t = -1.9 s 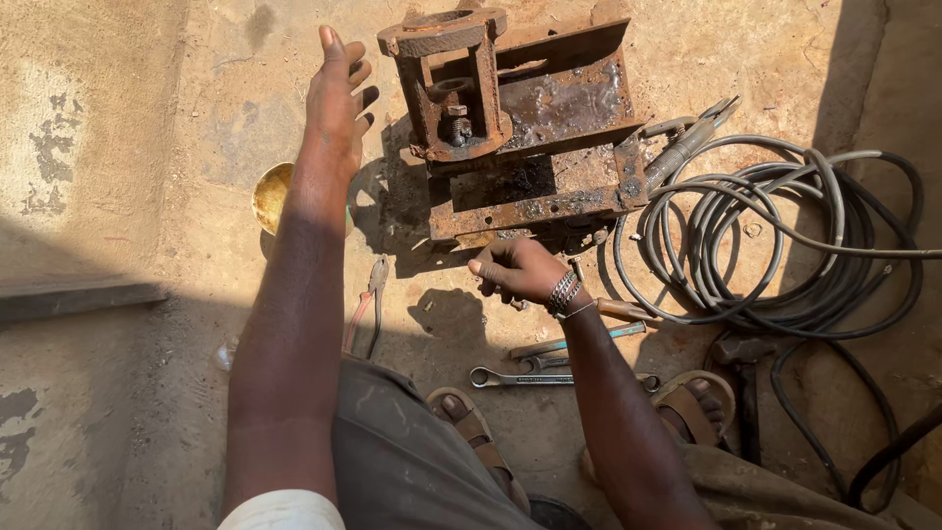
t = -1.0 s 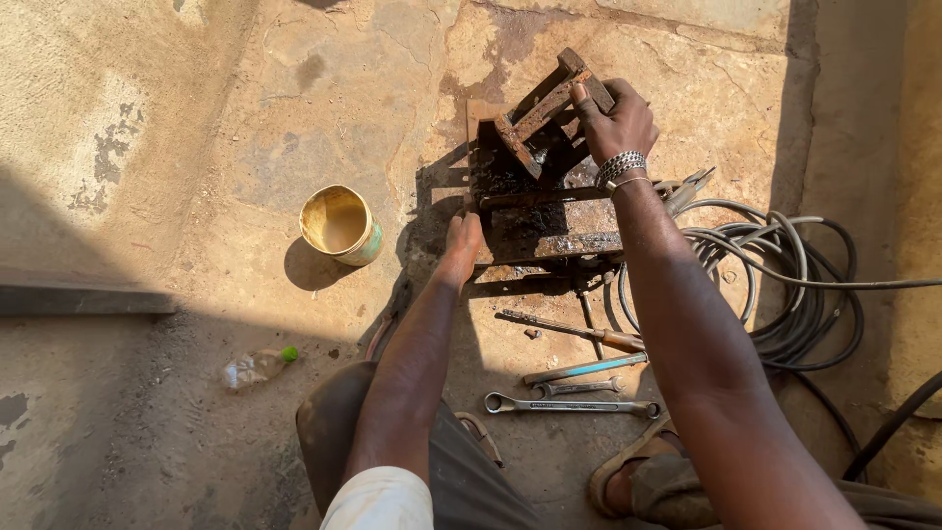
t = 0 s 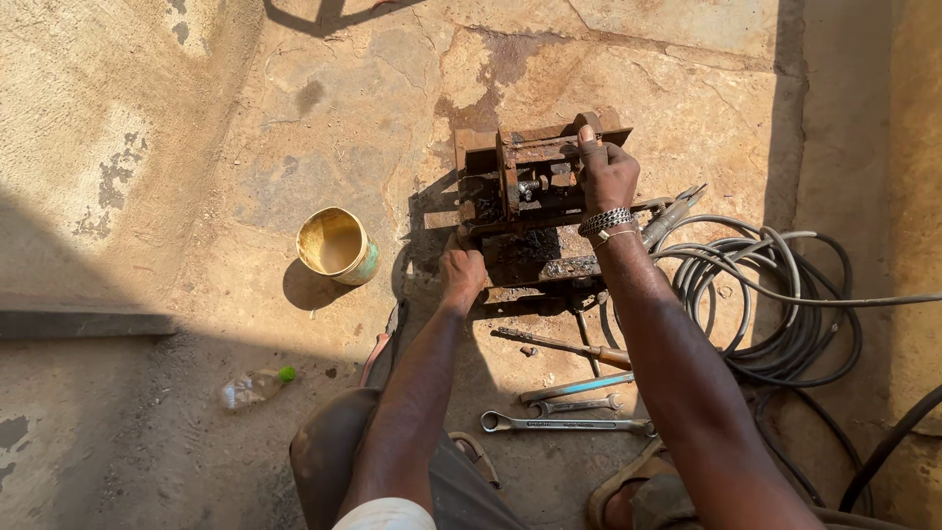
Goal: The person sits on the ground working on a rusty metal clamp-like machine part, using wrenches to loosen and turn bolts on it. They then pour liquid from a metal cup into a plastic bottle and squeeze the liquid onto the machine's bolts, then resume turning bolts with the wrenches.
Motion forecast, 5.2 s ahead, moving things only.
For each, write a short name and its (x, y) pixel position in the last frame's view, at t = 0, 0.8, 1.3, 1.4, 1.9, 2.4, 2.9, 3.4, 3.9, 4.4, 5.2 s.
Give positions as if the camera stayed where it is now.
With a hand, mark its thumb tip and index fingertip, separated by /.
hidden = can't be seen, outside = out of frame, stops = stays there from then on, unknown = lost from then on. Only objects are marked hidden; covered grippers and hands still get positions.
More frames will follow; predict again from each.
rusty flanged metal machine part: (548, 168) (529, 211) (529, 211) (529, 211) (529, 211) (526, 182) (527, 182) (530, 178) (554, 177) stops
wooden-handled screwdriver: (574, 349) (574, 349) (558, 345) (557, 344) (622, 325) (591, 288) (541, 262) (512, 243) (505, 269) (495, 265) (563, 230)
left hand: (464, 219)/(468, 225) (469, 228)/(466, 230) (472, 241)/(477, 262) (472, 235)/(465, 247) (466, 185)/(450, 160) (497, 173)/(470, 160) (499, 172)/(487, 163) (495, 175)/(471, 168) (468, 158)/(424, 138) (532, 274)/(523, 294) (562, 232)/(569, 259)
right hand: (581, 114)/(573, 142) (580, 177)/(590, 159) (577, 345)/(582, 330) (587, 342)/(590, 329) (640, 325)/(639, 303) (655, 309)/(631, 277) (568, 295)/(563, 264) (520, 277)/(532, 257) (510, 286)/(529, 262) (517, 276)/(520, 270) (559, 241)/(588, 224)

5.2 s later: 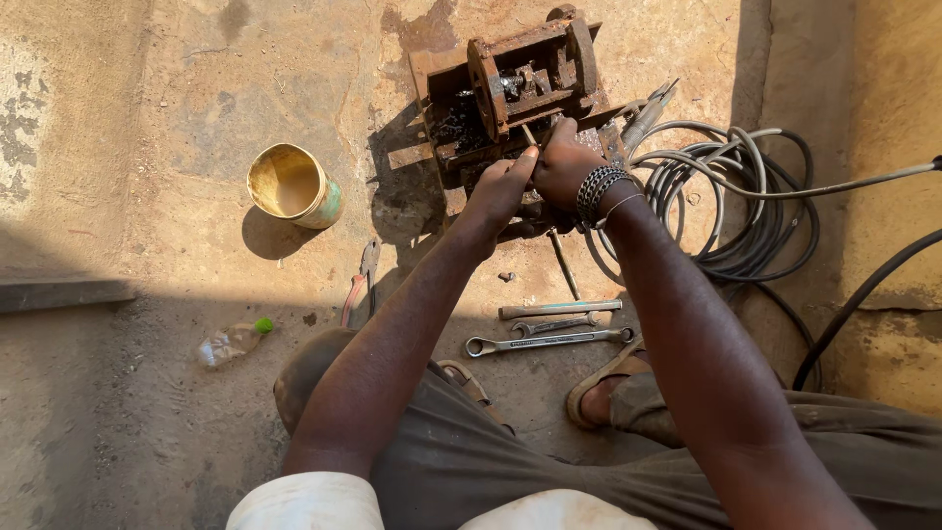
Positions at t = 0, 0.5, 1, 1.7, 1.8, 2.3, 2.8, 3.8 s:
wooden-handled screwdriver: (531, 141) hidden hidden (512, 157) stops
long silver ring wrench: (549, 340) (549, 340) (549, 340) (549, 340) (549, 340) (549, 340) (538, 341) (677, 110)
left hand: (531, 148)/(540, 178) (499, 163)/(499, 161) (493, 160)/(489, 153) (455, 161)/(412, 160) (471, 180)/(427, 174) (471, 181)/(452, 197) (456, 175)/(418, 171) (450, 125)/(402, 100)
right hand: (528, 161)/(556, 140) (515, 145)/(534, 127) (505, 158)/(535, 107) (563, 145)/(554, 164) (587, 207)/(581, 220) (577, 306)/(572, 291) (545, 336)/(537, 317) (699, 34)/(683, 6)

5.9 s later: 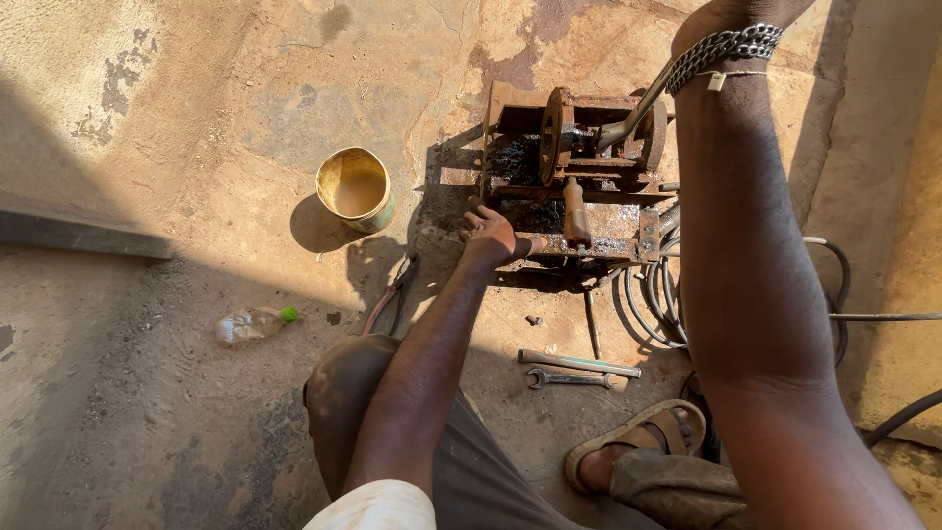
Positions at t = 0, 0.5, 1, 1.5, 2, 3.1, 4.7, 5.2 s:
long silver ring wrench: hidden (720, 117) (662, 85) (602, 323) (612, 342) stops
dark open-ended wrench: (570, 378) (570, 378) (570, 378) (570, 378) (570, 378) (564, 401) hidden hidden
left hand: (552, 242)/(475, 199) (550, 239)/(484, 197) (549, 239)/(477, 196) (540, 238)/(468, 191) (540, 237)/(465, 191) (545, 238)/(469, 190) (478, 178)/(493, 211) (469, 189)/(489, 209)

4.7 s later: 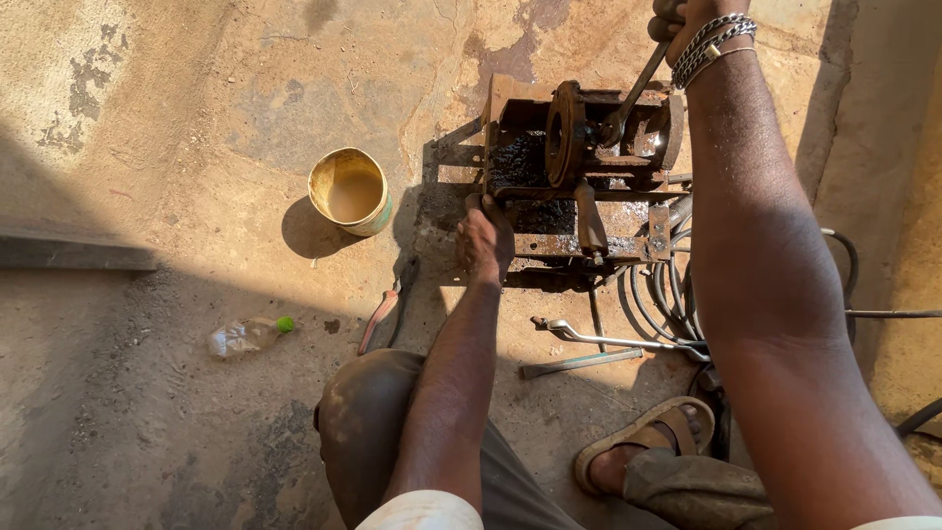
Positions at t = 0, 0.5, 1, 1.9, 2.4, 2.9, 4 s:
wooden-handled screwdriver: (590, 218) (590, 218) (590, 214) (584, 204) (586, 203) (586, 202) (577, 199)
dark open-ended wrench: hidden hidden (641, 90) (636, 93) (627, 107) (628, 110) (645, 80)
left hand: (477, 176)/(493, 208) (468, 187)/(489, 206) (578, 193)/(584, 221) (566, 185)/(580, 214) (569, 186)/(586, 216) (571, 190)/(589, 220) (559, 173)/(568, 197)

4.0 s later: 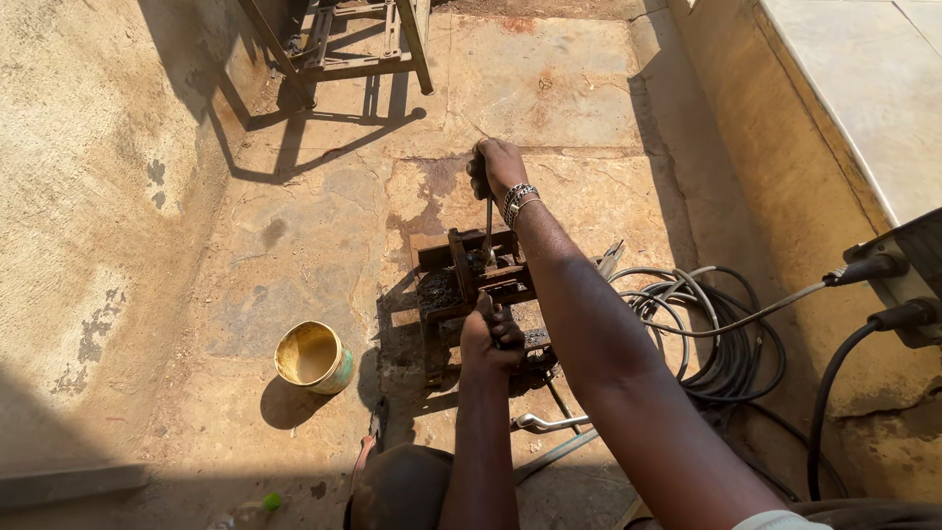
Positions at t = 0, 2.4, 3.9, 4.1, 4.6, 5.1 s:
dark open-ended wrench: (489, 213) hidden (736, 263) (509, 292) (563, 263) (633, 244)
left hand: (480, 291)/(492, 306) (507, 319)/(486, 312) (499, 335)/(485, 322) (495, 340)/(486, 328) stops
right hand: (477, 136)/(472, 150) (626, 95)/(616, 102) (678, 293)/(651, 295) (513, 302)/(515, 319) (550, 293)/(540, 311) (618, 289)/(603, 303)

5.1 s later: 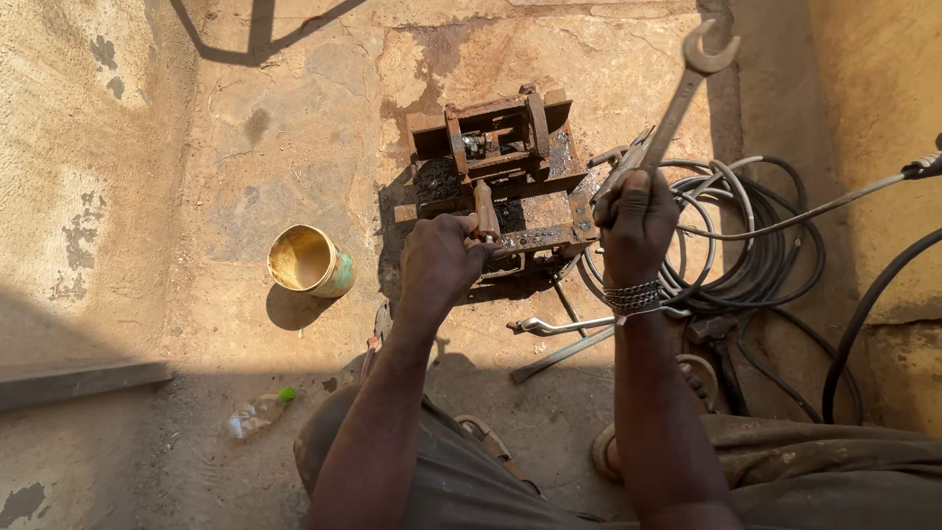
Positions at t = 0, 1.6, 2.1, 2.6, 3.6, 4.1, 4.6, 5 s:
dark open-ended wrench: (665, 130) (658, 201) (515, 180) (515, 185) (514, 186) (509, 191) (510, 158) (520, 160)
right hand: (641, 186)/(622, 203) (625, 226)/(610, 219) (578, 204)/(563, 211) (533, 203)/(524, 217) (560, 223)/(550, 227) (542, 217)/(534, 227) (558, 159)/(565, 175) (564, 163)/(578, 181)

